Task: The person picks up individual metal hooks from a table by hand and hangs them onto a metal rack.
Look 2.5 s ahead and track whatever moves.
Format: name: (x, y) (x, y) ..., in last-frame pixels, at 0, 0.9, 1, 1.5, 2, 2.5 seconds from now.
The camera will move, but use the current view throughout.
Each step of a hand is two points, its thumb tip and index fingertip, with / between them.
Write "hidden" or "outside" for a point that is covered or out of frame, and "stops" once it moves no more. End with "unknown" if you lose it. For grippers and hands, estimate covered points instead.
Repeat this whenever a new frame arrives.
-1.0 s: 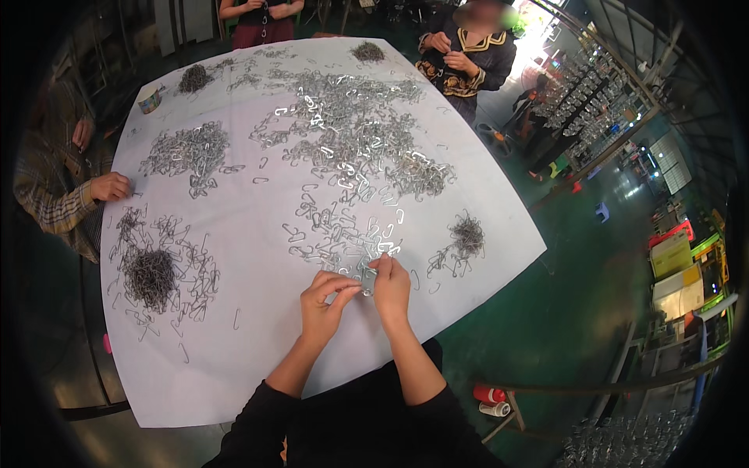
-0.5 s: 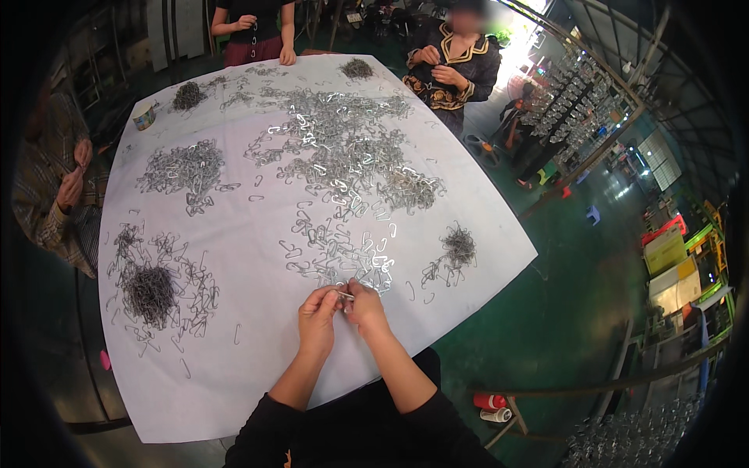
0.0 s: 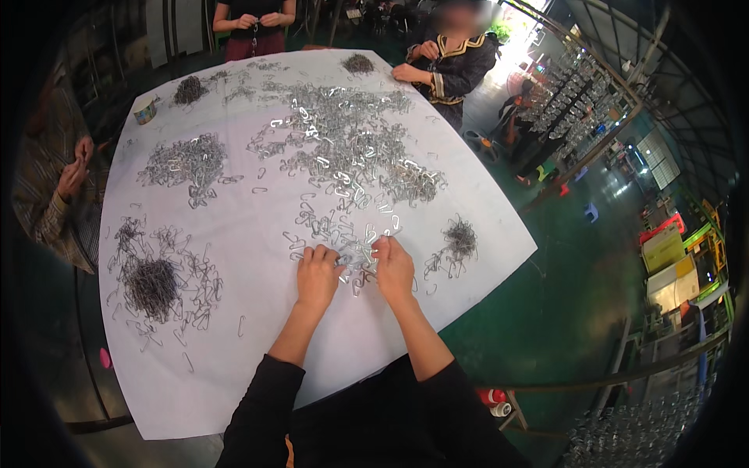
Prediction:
silver metal hook: (343, 262) (317, 255) (319, 257) (335, 265) (342, 267) (351, 267)
silver metal hook: (382, 239) (412, 292) (412, 292) (387, 290) (353, 275) (366, 272)
left hand: (341, 267)/(334, 257) (316, 251)/(320, 246) (316, 255)/(318, 247) (331, 258)/(332, 258) (339, 260)/(340, 259) (348, 266)/(348, 259)
right hand: (384, 239)/(379, 251) (421, 281)/(405, 288) (420, 280)/(405, 288) (398, 278)/(384, 287) (360, 257)/(348, 275) (375, 254)/(360, 269)

